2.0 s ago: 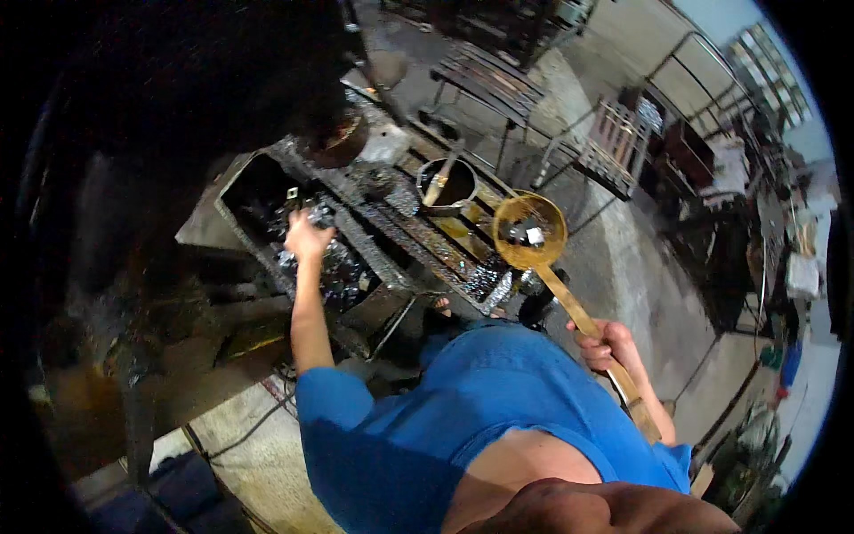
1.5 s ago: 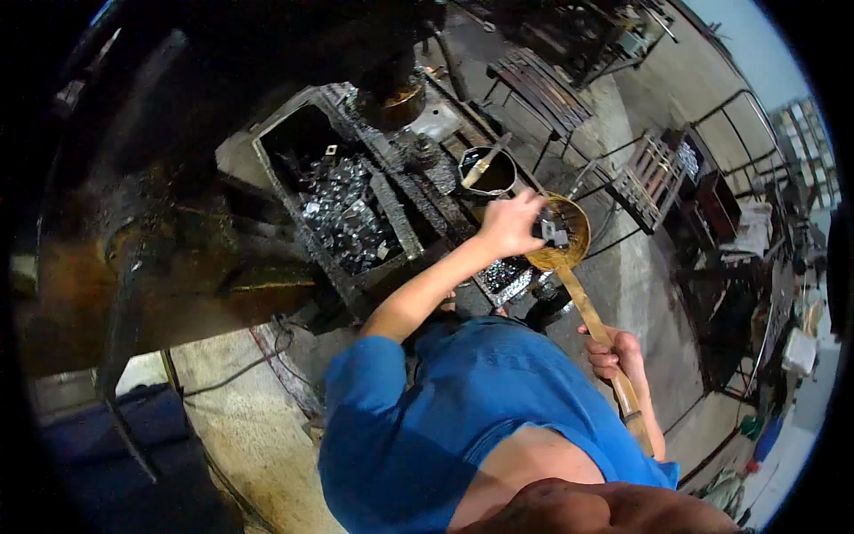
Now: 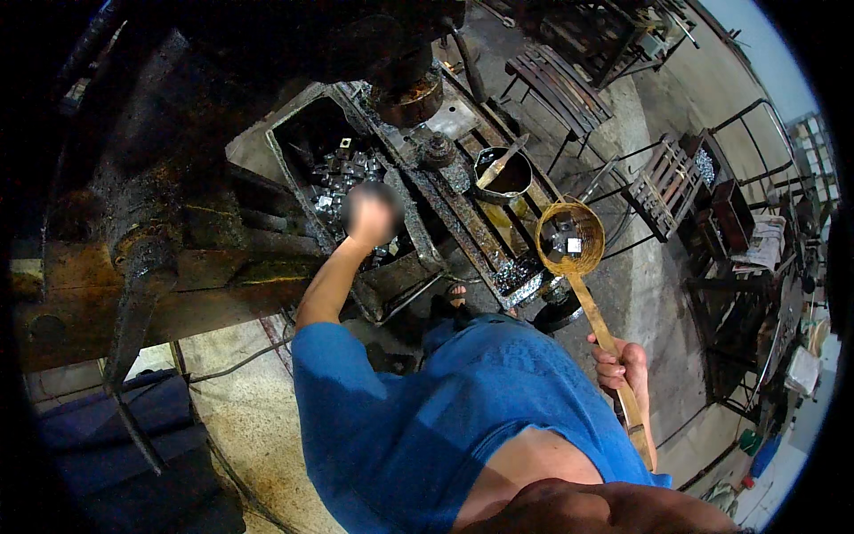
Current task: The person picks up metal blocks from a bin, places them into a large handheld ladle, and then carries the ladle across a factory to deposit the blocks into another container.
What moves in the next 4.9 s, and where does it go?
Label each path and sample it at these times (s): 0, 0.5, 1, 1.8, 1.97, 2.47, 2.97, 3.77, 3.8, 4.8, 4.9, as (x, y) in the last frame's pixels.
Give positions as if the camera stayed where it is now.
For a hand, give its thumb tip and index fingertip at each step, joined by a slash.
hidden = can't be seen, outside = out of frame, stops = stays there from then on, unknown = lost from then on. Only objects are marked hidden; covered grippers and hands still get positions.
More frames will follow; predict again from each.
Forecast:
handful of square metal blocks: hidden (367, 200) (368, 202) (350, 203) (380, 199) hidden hidden hidden hidden hidden hidden
handful of square metal blocks: hidden hidden hidden hidden hidden hidden (371, 177) (490, 207) (534, 220) hidden hidden
left hand: (383, 220)/(386, 206) (368, 218)/(379, 203) (366, 225)/(381, 208) (356, 213)/(354, 193) (389, 212)/(385, 185) (517, 204)/(516, 182) (381, 199)/(378, 177) (504, 223)/(504, 198) (534, 234)/(536, 207) (359, 176)/(341, 155) (360, 178)/(348, 153)

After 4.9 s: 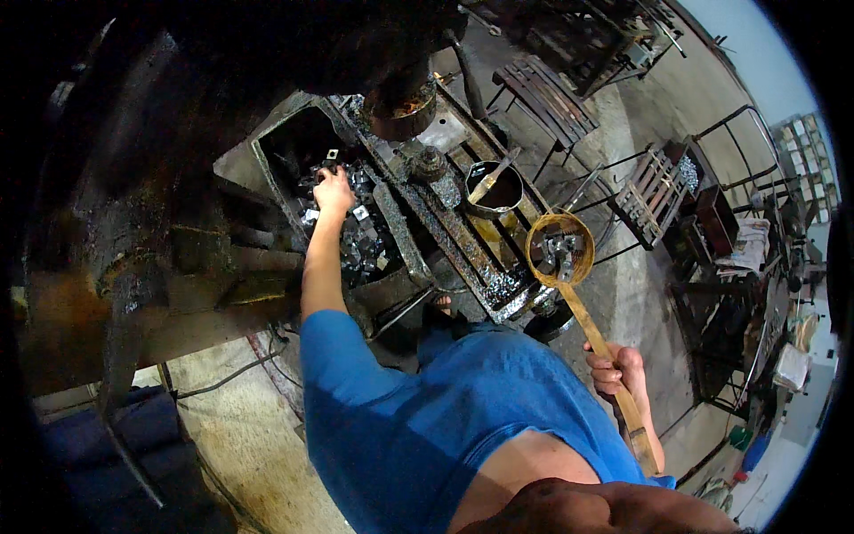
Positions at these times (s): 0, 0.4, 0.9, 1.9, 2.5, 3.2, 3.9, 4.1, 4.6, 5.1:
long-handled bamboo strainer ladle: (564, 287) (565, 288) (566, 286) (573, 292) (567, 288) (575, 291) (579, 293) (577, 294) (577, 297) (580, 301)
handful of square metal blocks: (330, 175) (334, 169) (338, 168) (557, 248) hidden hidden hidden hidden hidden hidden
handful of square metal blocks: hidden hidden hidden hidden (327, 190) (330, 180) (331, 185) (320, 192) (460, 231) (566, 243)
left hand: (348, 191)/(335, 166) (351, 185)/(351, 164) (345, 177)/(347, 165) (546, 257)/(568, 224) (344, 201)/(321, 178) (342, 200)/(330, 179) (335, 197)/(330, 187) (326, 198)/(320, 186) (472, 232)/(469, 210) (567, 273)/(586, 251)
right hand: (617, 353)/(592, 345) (615, 356)/(592, 347) (611, 359)/(583, 351) (614, 354)/(587, 345) (617, 350)/(591, 343) (606, 360)/(584, 350) (603, 365)/(584, 353) (604, 363)/(581, 353) (602, 357)/(583, 350) (597, 359)/(579, 350)

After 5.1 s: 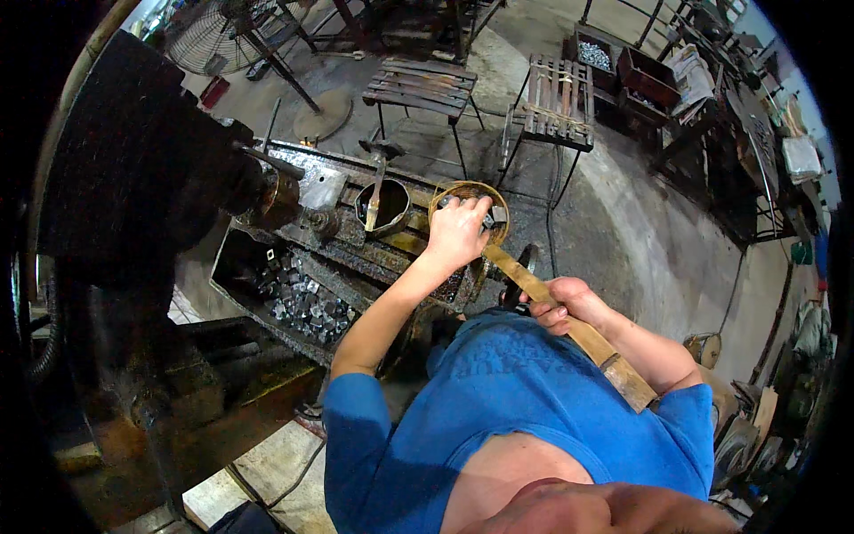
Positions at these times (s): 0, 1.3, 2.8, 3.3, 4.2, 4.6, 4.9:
handful of square metal blocks: hidden hidden (277, 257) (273, 262) (428, 212) (456, 200) hidden
left hand: (485, 234)/(487, 204) (453, 239)/(448, 227) (285, 266)/(280, 251) (278, 264)/(274, 257) (436, 224)/(433, 196) (461, 208)/(462, 187) (465, 197)/(464, 176)
right hand: (548, 296)/(527, 298) (547, 298)/(523, 298) (546, 321)/(523, 313) (536, 325)/(520, 318) (550, 311)/(534, 307) (545, 309)/(531, 309) (544, 315)/(527, 310)

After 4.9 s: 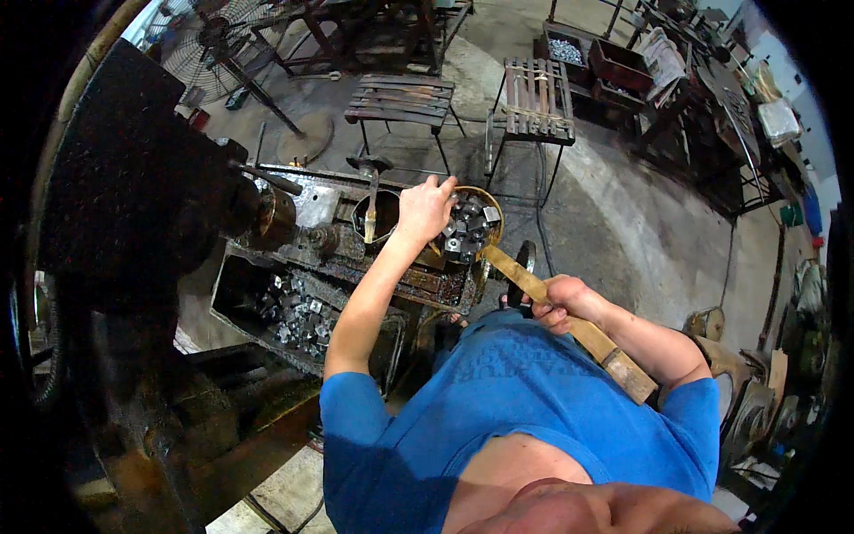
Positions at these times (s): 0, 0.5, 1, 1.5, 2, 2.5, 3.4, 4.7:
long-handled bamboo strainer ladle: (494, 255) (500, 264) (559, 266) (555, 285) (610, 370) (591, 385) (582, 392) (571, 387)
galvanized metal bucket: hidden (698, 408) (698, 408) (698, 408) (698, 408) (612, 375) (602, 385) (596, 387)
left hand: (456, 202)/(454, 183) (437, 271)/(437, 252) (580, 280)/(592, 275) (549, 309)/(558, 318) (586, 370)/(582, 376) (639, 344)/(645, 340) (630, 370)/(632, 364) (631, 371)/(633, 368)
right hand: (546, 304)/(529, 302) (553, 319)/(532, 311) (583, 340)/(575, 328) (521, 343)/(515, 322) (543, 397)/(553, 384) (562, 401)/(565, 396) (539, 396)/(540, 394) (536, 393)/(540, 389)

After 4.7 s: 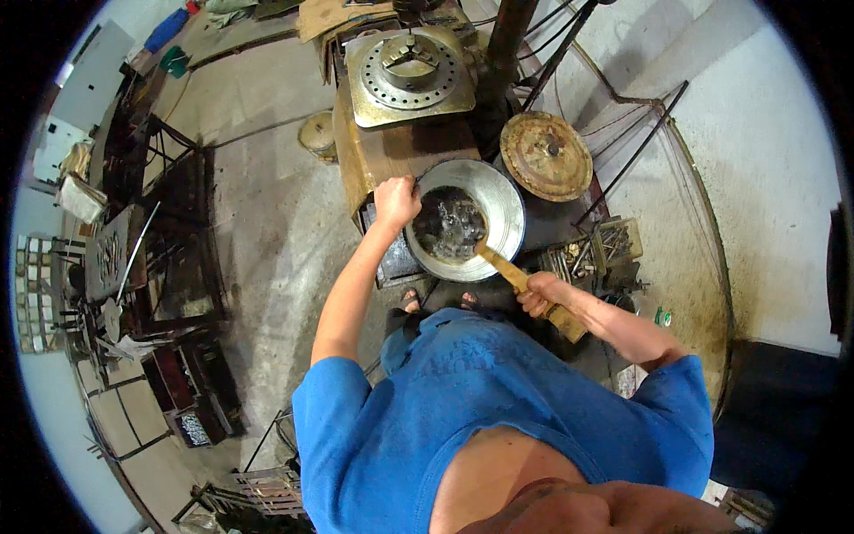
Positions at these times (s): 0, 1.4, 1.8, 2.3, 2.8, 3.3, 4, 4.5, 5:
long-handled bamboo strainer ladle: (490, 255) (461, 251) (474, 246) (460, 248) (472, 248) (468, 250) (455, 250) (459, 240) (486, 251)
galvanized metal bucket: (464, 220) (449, 212) (452, 214) (449, 211) (455, 213) (454, 215) (454, 211) stops
left hand: (417, 189)/(411, 189) (390, 196)/(385, 199) (394, 196)/(388, 196) (392, 194)/(387, 192) (396, 194)/(391, 190) (396, 194)/(392, 191) (394, 190)/(389, 190) (402, 179)/(392, 183) (401, 169)/(395, 173)
right hand: (526, 291)/(518, 290) (511, 261)/(497, 270) (507, 268)/(502, 273) (511, 269)/(495, 275) (513, 266)/(504, 270) (507, 263)/(501, 271) (509, 265)/(493, 274) (511, 259)/(497, 266) (585, 335)/(552, 321)

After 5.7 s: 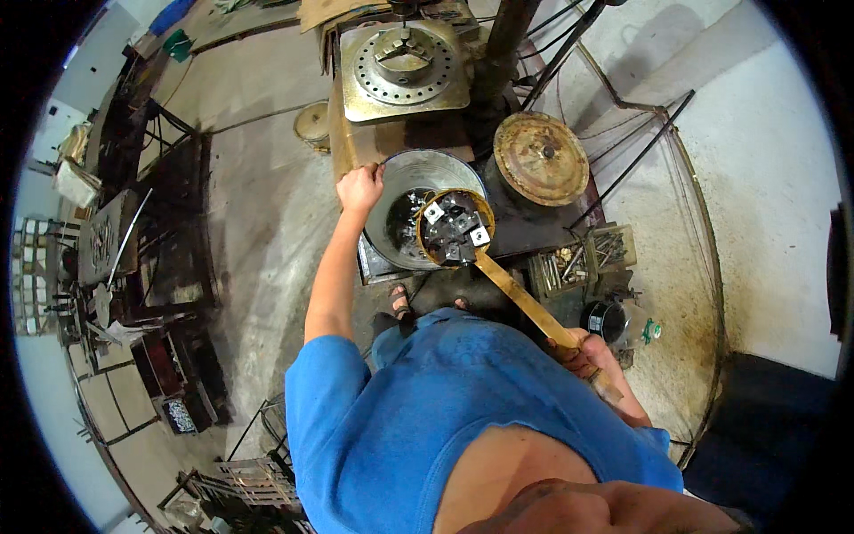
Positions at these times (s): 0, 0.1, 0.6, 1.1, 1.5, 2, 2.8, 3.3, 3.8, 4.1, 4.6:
long-handled bamboo strainer ladle: (486, 263) (485, 263) (485, 262) (485, 263) (487, 264) (487, 262) (486, 262) (486, 264) (486, 263) (482, 262) (467, 264)
left hand: (382, 167)/(375, 172) (382, 167)/(375, 172) (383, 167)/(375, 172) (384, 168)/(376, 172) (384, 167)/(378, 171) (385, 167)/(377, 171) (384, 167)/(377, 170) (384, 166)/(376, 172) (384, 166)/(375, 171) (385, 166)/(375, 170) (348, 175)/(347, 172)
right hand: (591, 346)/(556, 343) (587, 348)/(556, 341) (592, 344)/(556, 340) (583, 339)/(553, 343) (584, 340)/(554, 342) (585, 337)/(557, 341) (584, 337)/(555, 342) (583, 339)/(553, 344) (582, 338)/(554, 342) (584, 341)/(553, 341) (579, 331)/(541, 326)

